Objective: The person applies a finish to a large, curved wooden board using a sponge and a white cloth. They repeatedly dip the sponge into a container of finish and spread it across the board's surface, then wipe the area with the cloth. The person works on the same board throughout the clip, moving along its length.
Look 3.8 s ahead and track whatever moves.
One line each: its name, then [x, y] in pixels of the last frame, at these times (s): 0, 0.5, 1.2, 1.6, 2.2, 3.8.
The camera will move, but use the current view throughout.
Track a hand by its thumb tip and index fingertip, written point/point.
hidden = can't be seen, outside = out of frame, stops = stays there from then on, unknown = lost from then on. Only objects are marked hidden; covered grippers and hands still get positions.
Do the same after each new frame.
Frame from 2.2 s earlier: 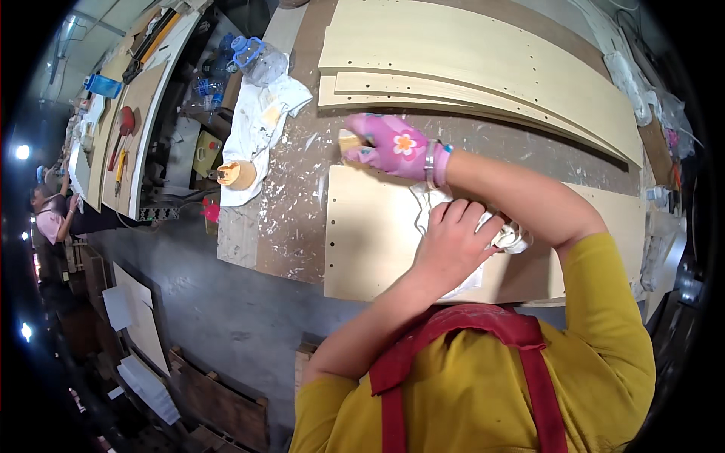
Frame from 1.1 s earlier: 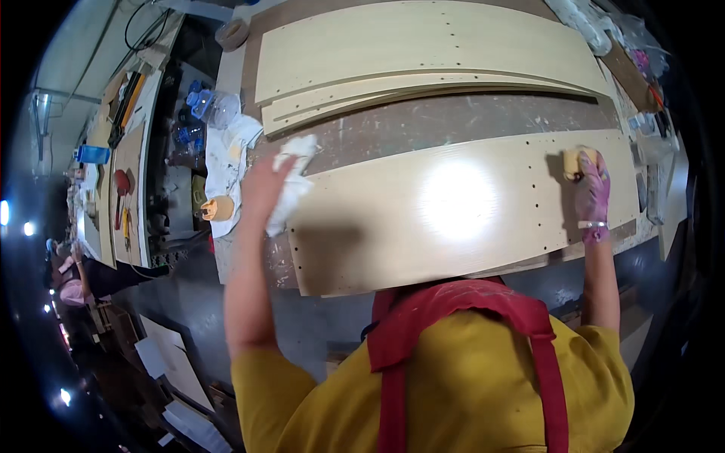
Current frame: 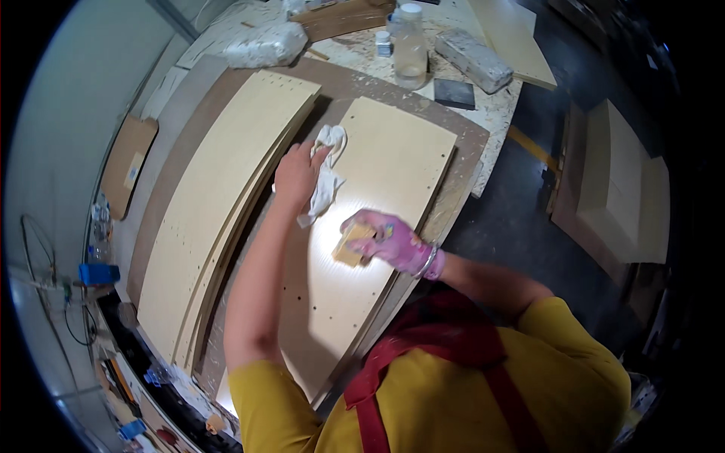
yellow sanding sponge: [353, 243] [371, 245] [515, 174] [529, 178] [510, 172] [490, 110]
white cloth: [324, 172] [345, 104] [438, 153] [366, 108] [368, 121] [469, 163]
left hand: [327, 150]/[313, 147] [340, 83]/[332, 79] [442, 170]/[450, 137] [372, 91]/[360, 88] [367, 103]/[355, 90] [461, 170]/[464, 148]
right hand: [348, 244]/[341, 232] [369, 246]/[361, 229] [522, 168]/[513, 163] [537, 171]/[529, 167] [514, 165]/[507, 165] [487, 102]/[483, 97]

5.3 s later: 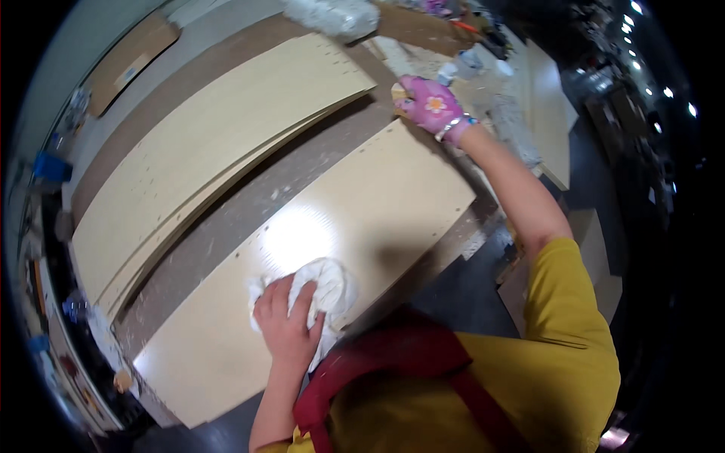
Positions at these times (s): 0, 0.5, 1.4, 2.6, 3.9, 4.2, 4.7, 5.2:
yellow sanding sponge: [401, 99] [271, 192] [397, 108] [493, 168] [425, 151] [426, 155] [443, 136] [480, 148]
white cloth: [315, 297] [310, 287] [319, 284] [277, 333] [404, 280] [323, 316] [443, 201] [255, 371]
left hand: [318, 313]/[312, 286] [323, 309]/[316, 283] [325, 295]/[312, 272] [266, 336]/[250, 319] [397, 300]/[413, 273] [322, 340]/[335, 309] [459, 220]/[462, 207] [233, 363]/[226, 357]
right hand: [396, 102]/[402, 91] [271, 197]/[278, 188] [393, 105]/[396, 87] [502, 165]/[495, 150] [434, 139]/[422, 134] [434, 147]/[422, 142] [456, 128]/[437, 127] [492, 151]/[473, 142]

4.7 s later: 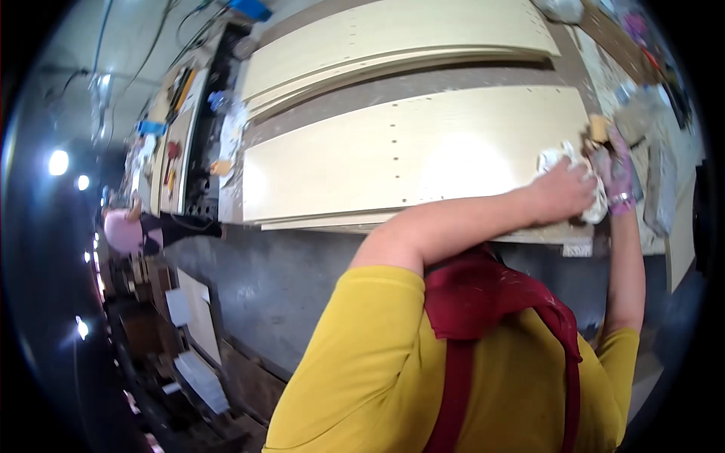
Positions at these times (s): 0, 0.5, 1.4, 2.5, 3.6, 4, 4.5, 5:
yellow sanding sponge: [598, 129] [625, 165] [469, 184] hidden [396, 72] [395, 54] [414, 103] [585, 154]
white cloth: [572, 179] [338, 198] [335, 129] [335, 257] hidden hidden [323, 22] [359, 107]
pale wooden board with drilled holes: [413, 151] [413, 151] [413, 151] [463, 187] [433, 3] [428, 14] [384, 19] [384, 19]
left hand: [576, 205]/[585, 197] [329, 178]/[326, 174] [350, 115]/[354, 111] [326, 248]/[328, 227] [243, 10]/[246, 3] [293, 3]/outside [321, 2]/[322, 3] [363, 92]/[361, 76]
right hand: [610, 129]/[596, 119] [632, 174]/[622, 157] [474, 182]/[473, 170] [528, 265]/[530, 242] [398, 63]/[398, 61] [397, 44]/[397, 45] [419, 95]/[416, 92] [596, 158]/[594, 148]

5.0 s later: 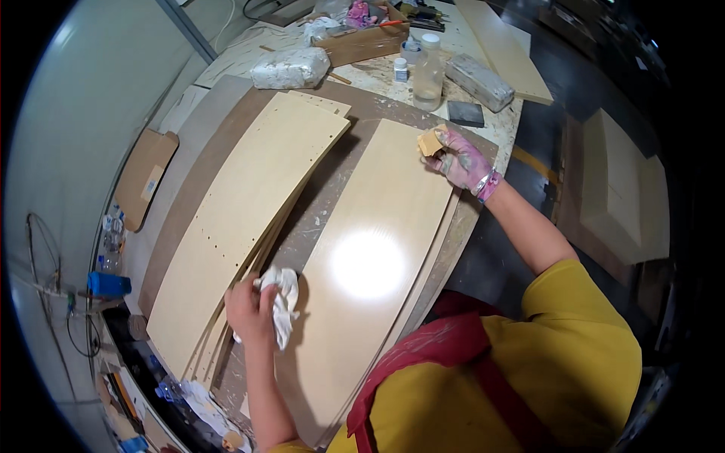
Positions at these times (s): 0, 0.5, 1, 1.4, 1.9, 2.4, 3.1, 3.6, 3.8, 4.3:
yellow sanding sponge: [431, 143] [414, 156] [396, 99] [374, 113] [380, 113] [393, 113] [477, 151] [447, 201] [461, 161] [450, 195]
white cloth: [280, 301] [259, 254] [374, 264] [357, 245] [351, 238] stops
pale wooden board with drilled holes: [232, 221] [233, 198] [244, 195] stops
left hand: [270, 288]/[256, 278] [259, 218]/[251, 224] [400, 262]/[374, 245] [367, 237]/[348, 223] [359, 230]/[340, 217] [360, 228]/[340, 216] [356, 225]/[337, 214] stops
right hand: [439, 135]/[430, 132] [422, 142]/[410, 143] [393, 94]/[394, 91] [372, 114]/[370, 108] [375, 111]/[375, 102] [390, 112]/[392, 103] [472, 149]/[469, 138] [448, 213]/[443, 203] [461, 170]/[458, 157] [452, 203]/[445, 192]

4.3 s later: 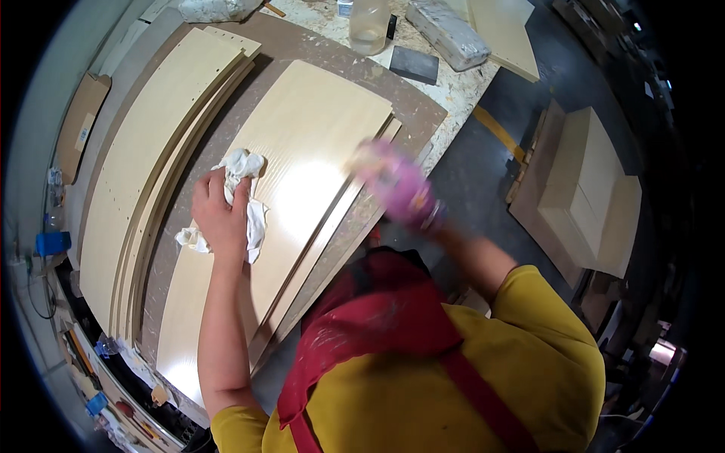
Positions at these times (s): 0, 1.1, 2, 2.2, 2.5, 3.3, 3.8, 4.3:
yellow sanding sponge: [360, 165] [268, 312] [271, 305] [245, 362] [217, 407] [187, 416] [203, 410] [160, 370]
white cloth: [236, 204] [183, 361] [174, 372] [177, 366] [176, 364] [228, 368] [220, 371] [220, 363]
left hand: [242, 182]/[225, 171] [182, 353]/[166, 340] [178, 363]/[164, 351] [182, 361]/[166, 347] [182, 361]/[167, 343] [231, 355]/[211, 346] [222, 357]/[204, 346] [234, 355]/[213, 348]
right hand: [361, 175]/[354, 160] [272, 326]/[262, 313] [265, 314]/[271, 295] [248, 368]/[240, 358] [227, 414]/[220, 408] [190, 414]/[183, 411] [205, 407]/[206, 414] [166, 369]/[164, 373]

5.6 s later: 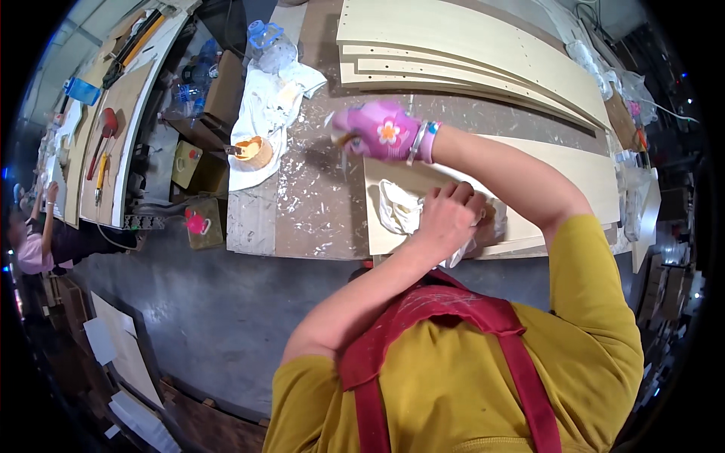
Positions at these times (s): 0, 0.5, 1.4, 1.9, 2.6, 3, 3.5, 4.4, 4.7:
yellow sanding sponge: [342, 135] [364, 112] [523, 126] [593, 142] [598, 191] [599, 186] [585, 204] [644, 269] [618, 262]
white cloth: [425, 215] [420, 217] [445, 215] [419, 205] [541, 179] [280, 165] [465, 170] [519, 237] [488, 278]
pale wooden board with drilled holes: [498, 193] [498, 193] [498, 193] [498, 193] [498, 193] [498, 193] [498, 193] [578, 224] [551, 210]
left hand: [478, 219]/[477, 201] [478, 219]/[479, 198] [453, 219]/[456, 199] [418, 198]/[409, 180] [545, 178]/[545, 156] [284, 122]/[261, 127] [476, 162]/[479, 131] [513, 240]/[528, 212] [485, 269]/[490, 260]
right hand: [353, 144]/[347, 135] [365, 120]/[368, 107] [523, 132]/[526, 126] [593, 149]/[594, 146] [604, 188]/[601, 181] [603, 186]/[603, 180] [589, 200]/[590, 196] [648, 271]/[644, 257] [625, 261]/[617, 251]

